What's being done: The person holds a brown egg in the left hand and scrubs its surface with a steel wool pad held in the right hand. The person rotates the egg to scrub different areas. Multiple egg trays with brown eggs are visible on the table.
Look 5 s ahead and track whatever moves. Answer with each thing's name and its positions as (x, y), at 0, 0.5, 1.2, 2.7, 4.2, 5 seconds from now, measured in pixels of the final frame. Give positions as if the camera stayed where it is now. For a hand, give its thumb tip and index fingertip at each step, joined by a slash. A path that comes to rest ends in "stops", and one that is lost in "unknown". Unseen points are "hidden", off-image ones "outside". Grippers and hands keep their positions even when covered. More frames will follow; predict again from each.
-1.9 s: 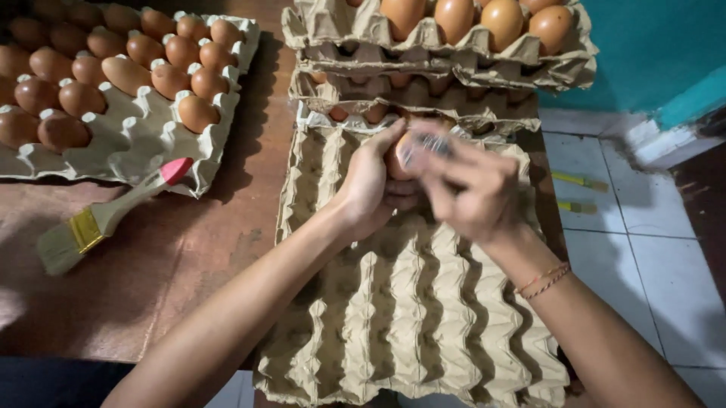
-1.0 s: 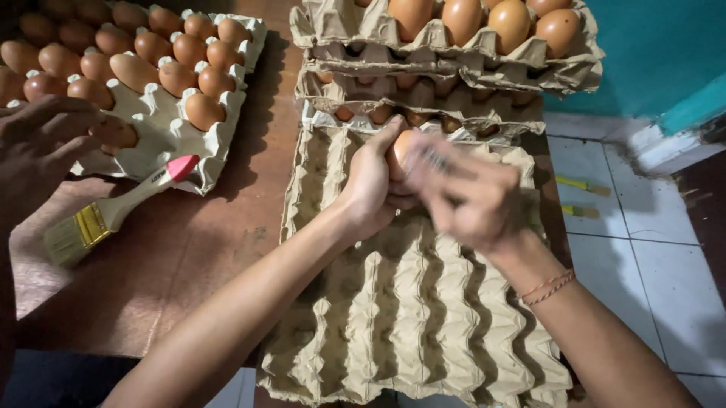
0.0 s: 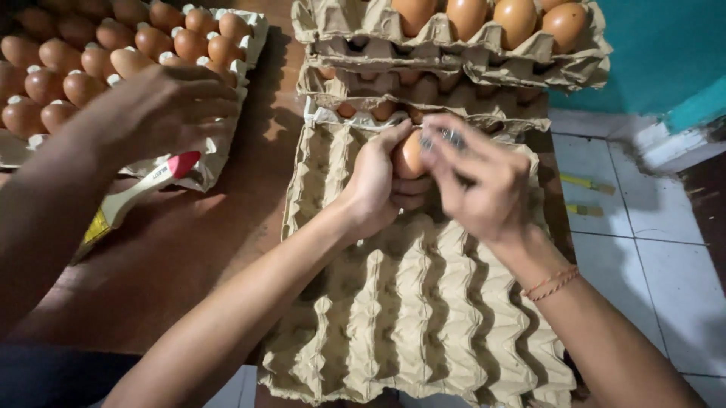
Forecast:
steel wool pad: (444, 141) (447, 139) (441, 153) (436, 166) (471, 130) (457, 138)
left hand: (410, 120)/(421, 146) (414, 120)/(425, 143) (415, 117)/(429, 146) (427, 113)/(442, 154) (415, 118)/(440, 135) (417, 125)/(437, 134)
right hand: (425, 151)/(425, 144) (428, 148)/(426, 141) (422, 161)/(417, 158) (419, 173)/(414, 175) (446, 131)/(442, 127) (427, 157)/(421, 151)

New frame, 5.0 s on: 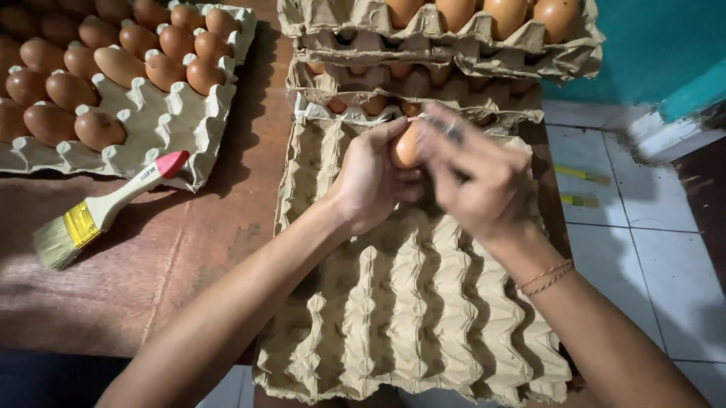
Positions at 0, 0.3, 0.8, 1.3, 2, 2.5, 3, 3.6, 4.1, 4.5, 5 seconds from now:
steel wool pad: (447, 133) (427, 146) (448, 128) (454, 120) (412, 147) (430, 141) (423, 174) (443, 146) (431, 145) (438, 143) (455, 127)
left hand: (406, 121)/(428, 129) (414, 116)/(433, 124) (408, 117)/(424, 133) (406, 112)/(427, 131) (404, 116)/(419, 142) (398, 107)/(419, 135) (403, 110)/(427, 144) (401, 96)/(416, 154) (407, 110)/(418, 156) (410, 120)/(423, 152) (405, 115)/(420, 141)
right hand: (417, 153)/(411, 147) (415, 161)/(406, 155) (406, 166)/(402, 163) (435, 131)/(430, 120) (409, 162)/(388, 157) (412, 161)/(431, 110) (397, 177)/(399, 161) (420, 154)/(429, 121) (425, 160)/(418, 152) (429, 156)/(417, 154) (454, 137)/(467, 95)

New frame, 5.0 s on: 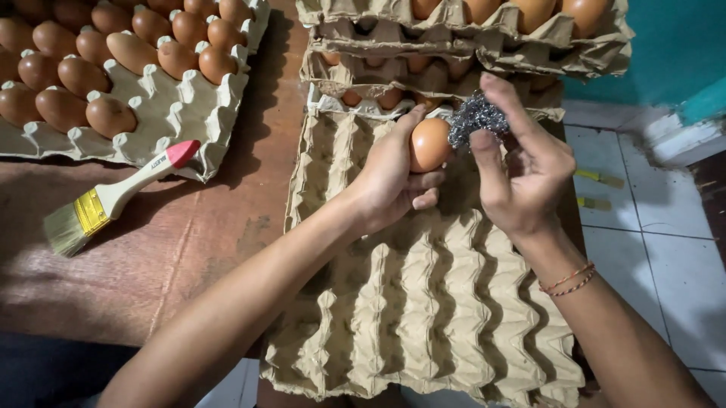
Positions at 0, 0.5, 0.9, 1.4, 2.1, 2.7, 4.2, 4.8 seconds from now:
brown egg: (429, 145) (430, 146) (434, 151) (434, 152) (427, 147) (426, 151) (432, 161) (434, 161)
steel wool pad: (476, 121) (441, 154) (458, 124) (460, 128) (441, 155) (461, 133) (458, 163) (469, 134)
left hand: (422, 108)/(437, 135) (415, 119)/(437, 109) (422, 112)/(437, 142) (417, 116)/(433, 108) (417, 116)/(433, 147) (422, 107)/(440, 157) (431, 126)/(441, 163) (435, 122)/(452, 167)
right hand: (476, 132)/(491, 88) (420, 176)/(426, 156) (454, 132)/(453, 118) (452, 134)/(451, 138) (432, 167)/(428, 163) (449, 146)/(451, 149) (440, 182)/(448, 171) (461, 146)/(463, 148)

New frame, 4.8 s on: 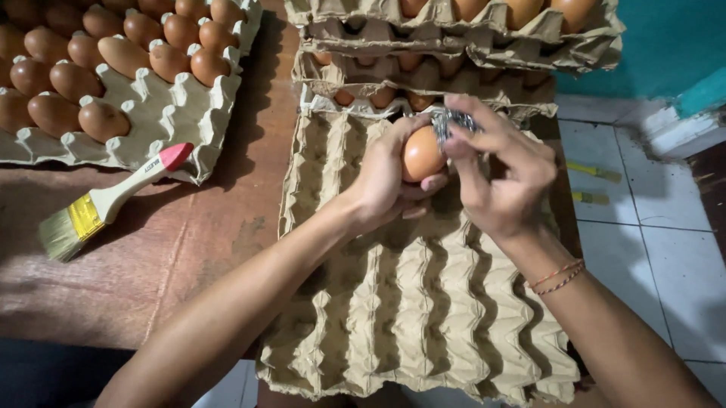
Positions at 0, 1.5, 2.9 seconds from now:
brown egg: (423, 154) (428, 155) (405, 130)
steel wool pad: (456, 127) (457, 124) (452, 110)
left hand: (423, 115)/(441, 160) (426, 107)/(438, 138) (381, 68)/(432, 107)
right hand: (449, 138)/(451, 140) (457, 123)/(455, 125) (436, 120)/(450, 98)

